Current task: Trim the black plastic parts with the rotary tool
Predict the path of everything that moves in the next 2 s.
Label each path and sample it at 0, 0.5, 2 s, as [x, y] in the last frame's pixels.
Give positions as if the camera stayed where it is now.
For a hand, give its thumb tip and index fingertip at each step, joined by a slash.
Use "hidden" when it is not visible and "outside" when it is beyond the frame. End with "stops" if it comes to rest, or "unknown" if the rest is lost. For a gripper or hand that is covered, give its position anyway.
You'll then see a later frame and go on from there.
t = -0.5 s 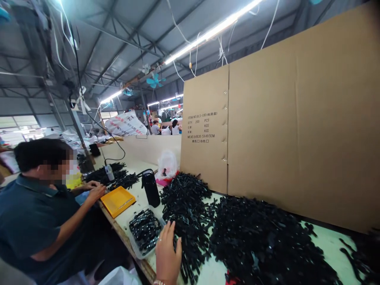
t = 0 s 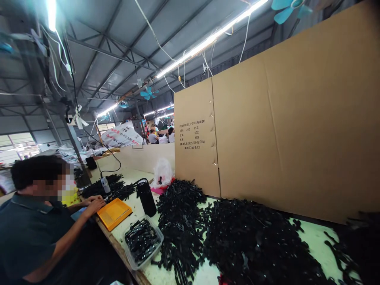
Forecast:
left hand: [208, 247]/[215, 254] outside outside

